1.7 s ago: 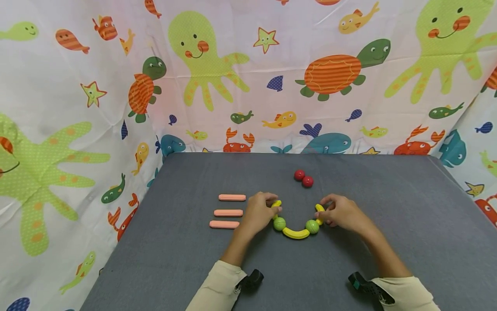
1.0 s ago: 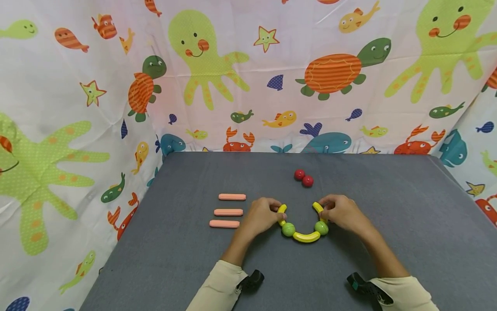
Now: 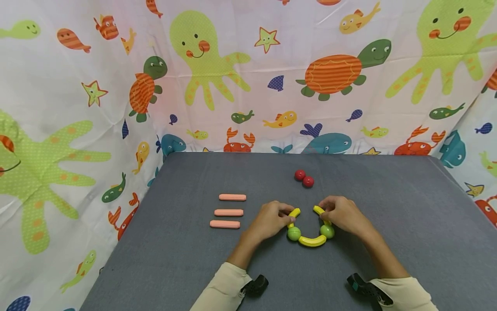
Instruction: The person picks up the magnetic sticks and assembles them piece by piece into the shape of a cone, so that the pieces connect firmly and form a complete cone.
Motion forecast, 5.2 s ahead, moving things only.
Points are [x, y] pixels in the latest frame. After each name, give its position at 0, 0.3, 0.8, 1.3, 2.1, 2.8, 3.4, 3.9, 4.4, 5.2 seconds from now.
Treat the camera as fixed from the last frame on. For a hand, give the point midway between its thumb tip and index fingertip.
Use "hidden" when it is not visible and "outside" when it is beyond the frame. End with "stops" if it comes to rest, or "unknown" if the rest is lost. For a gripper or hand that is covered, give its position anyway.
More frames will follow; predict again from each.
red magnetic ball: [308, 182] [308, 182] [308, 182] [308, 182] [310, 182] [308, 186] [305, 189] [303, 189] [304, 195] [304, 203]
left hand: [296, 214] [296, 213] [296, 209] [299, 182] [311, 175] [312, 184] [309, 187] [307, 186] [309, 193] [310, 203]

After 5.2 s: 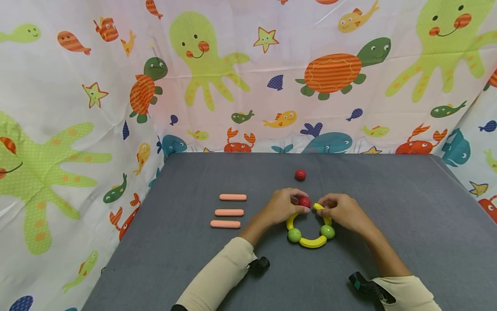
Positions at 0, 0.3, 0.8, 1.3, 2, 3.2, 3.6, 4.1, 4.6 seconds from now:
yellow curved magnetic sticks joined with green balls: [313, 243] [313, 243] [313, 242] [313, 243] [313, 243] [313, 242] [310, 246] [300, 240] [297, 229]
red magnetic ball: [304, 203] [305, 203] [306, 204] [306, 205] [306, 205] [307, 207] [309, 210] [316, 211] [325, 211]
left hand: [310, 202] [310, 203] [311, 203] [304, 206] [300, 204] [293, 203] [270, 206] [239, 211] [227, 216]

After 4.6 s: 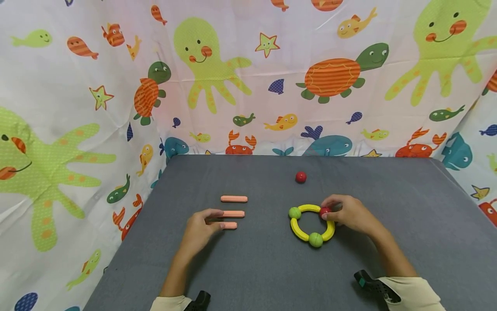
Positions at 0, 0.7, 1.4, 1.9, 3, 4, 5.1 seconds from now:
yellow curved magnetic sticks joined with green balls: [297, 231] [295, 226] [292, 219] [292, 214] [289, 209] stops
pink straight magnetic stick: [228, 225] [229, 224] [260, 199] [271, 193] [297, 184] [305, 188] [305, 189]
left hand: [228, 217] [229, 222] [262, 205] [275, 201] [300, 192] [306, 193] [255, 199]

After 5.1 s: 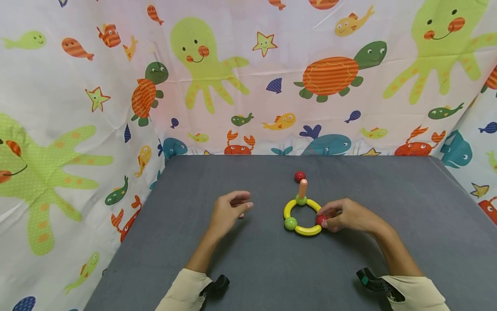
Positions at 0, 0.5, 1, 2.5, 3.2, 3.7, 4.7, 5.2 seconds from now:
red magnetic ball: [322, 220] [321, 222] [321, 222] [317, 226] [313, 228] stops
pink straight magnetic stick: hidden [231, 214] [231, 215] [254, 199] [275, 199] [283, 199] stops
left hand: [254, 199] [232, 204] [232, 211] [259, 205] [280, 205] [287, 205] [286, 212] [286, 212]
right hand: [320, 219] [319, 220] [319, 221] [317, 224] [314, 225] [312, 225] [312, 207] [306, 201]

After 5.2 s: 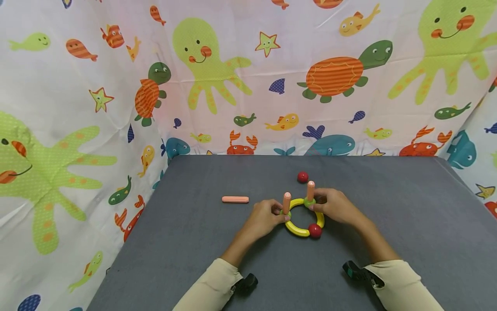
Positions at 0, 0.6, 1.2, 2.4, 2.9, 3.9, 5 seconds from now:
yellow curved magnetic sticks joined with green balls: [297, 202] [302, 203] [312, 206] [317, 213] stops
red magnetic ball: [315, 231] [305, 234] [290, 229] [284, 214] stops
pink straight magnetic stick: [311, 191] [317, 197] [323, 208] [315, 213] stops
pink straight magnetic stick: [287, 203] [288, 197] [297, 190] [309, 188] stops
left hand: [288, 213] [288, 207] [297, 200] [307, 197] [291, 194] [254, 192] [238, 200]
right hand: [309, 202] [315, 207] [321, 221] [312, 227] stops

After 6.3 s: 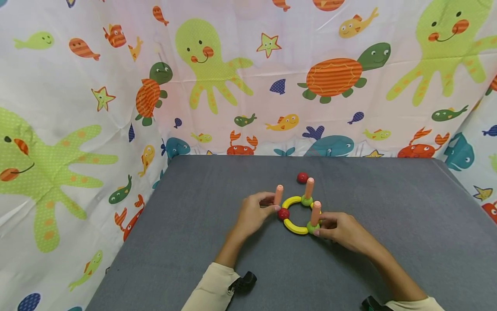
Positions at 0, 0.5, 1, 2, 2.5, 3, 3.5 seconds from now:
right hand: [313, 228] [313, 227] [312, 227] [317, 197] [310, 176] [306, 175] [303, 176]

